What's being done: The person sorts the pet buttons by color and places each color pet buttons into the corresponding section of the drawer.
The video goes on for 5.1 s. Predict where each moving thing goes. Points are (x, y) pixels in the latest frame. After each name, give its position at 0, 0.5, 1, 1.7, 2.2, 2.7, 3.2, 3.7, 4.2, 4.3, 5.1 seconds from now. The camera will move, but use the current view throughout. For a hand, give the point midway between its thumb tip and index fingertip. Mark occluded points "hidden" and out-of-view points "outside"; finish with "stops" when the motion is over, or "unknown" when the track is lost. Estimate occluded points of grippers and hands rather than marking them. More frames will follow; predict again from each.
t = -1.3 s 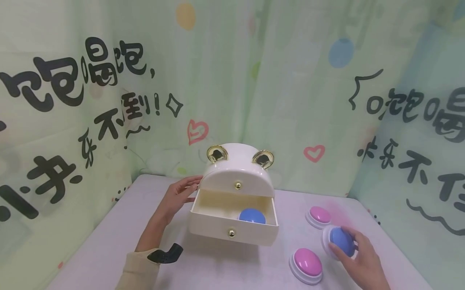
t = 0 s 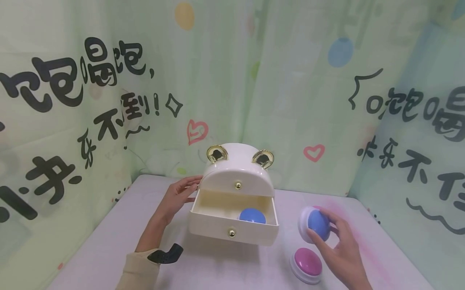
blue pet button: (315, 225) (307, 221) (297, 216) (280, 207) (269, 205) (260, 209) (218, 208) stops
right hand: (317, 217) (311, 215) (301, 210) (286, 204) (273, 203) (264, 205) (261, 207) (260, 209) (251, 221) (250, 223) (235, 235)

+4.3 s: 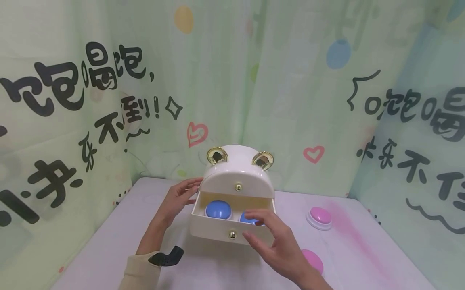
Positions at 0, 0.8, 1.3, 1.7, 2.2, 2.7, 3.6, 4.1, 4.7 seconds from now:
white rectangular drawer with gold knob: (233, 226) (233, 226) (233, 225) (233, 225) (234, 219) (235, 207) stops
right hand: (250, 224) (235, 236) (234, 240) (232, 237) (233, 229) (236, 216) (238, 208) (235, 218) (237, 223)

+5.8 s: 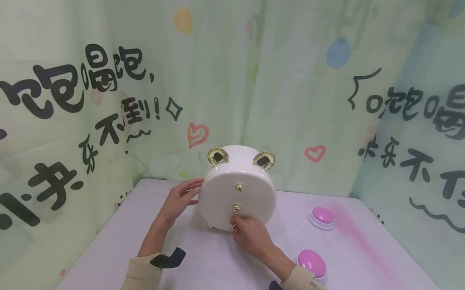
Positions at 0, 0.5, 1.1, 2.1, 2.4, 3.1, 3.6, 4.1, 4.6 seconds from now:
white curved drawer with gold knob: (232, 224) (232, 224) (233, 224) (234, 237) (234, 240) stops
right hand: (241, 226) (241, 224) (241, 226) (241, 247) (240, 252) (239, 261) (241, 249) (260, 240) (282, 239)

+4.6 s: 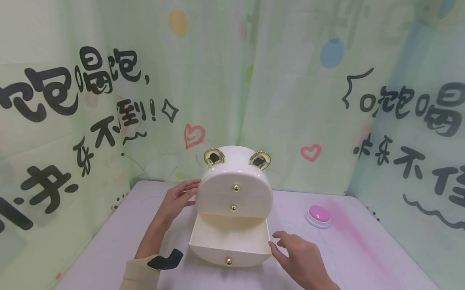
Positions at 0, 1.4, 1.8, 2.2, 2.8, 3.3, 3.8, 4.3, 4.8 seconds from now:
pink pet button: (308, 264) (308, 264) (308, 264) (305, 263) (306, 261) (304, 242) (295, 230) (278, 227) (263, 228)
right hand: (278, 237) (302, 245) (303, 255) (300, 258) (300, 254) (299, 237) (292, 225) (276, 224) (260, 227)

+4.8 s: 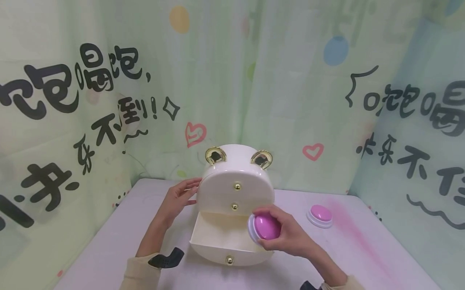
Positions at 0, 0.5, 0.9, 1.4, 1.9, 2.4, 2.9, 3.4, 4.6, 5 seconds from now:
pink pet button: (264, 228) (254, 233) (244, 236) (232, 241) stops
right hand: (262, 226) (252, 232) (252, 232) (256, 231) (271, 232) (285, 233) (291, 234) (304, 227) (327, 217) (328, 215)

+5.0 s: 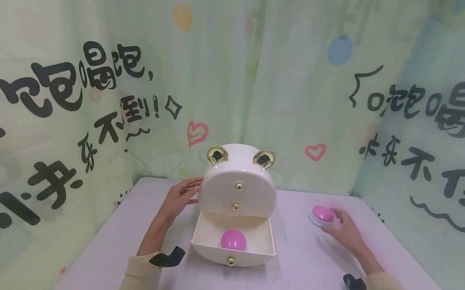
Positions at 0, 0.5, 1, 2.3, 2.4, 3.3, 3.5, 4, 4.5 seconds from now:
pink pet button: (322, 216) (321, 216) (321, 216) (321, 216) (321, 216) (324, 214) (324, 214) (318, 213) (313, 211)
right hand: (330, 215) (330, 213) (329, 213) (326, 212) (326, 211) (329, 210) (328, 211) (323, 210) (317, 208)

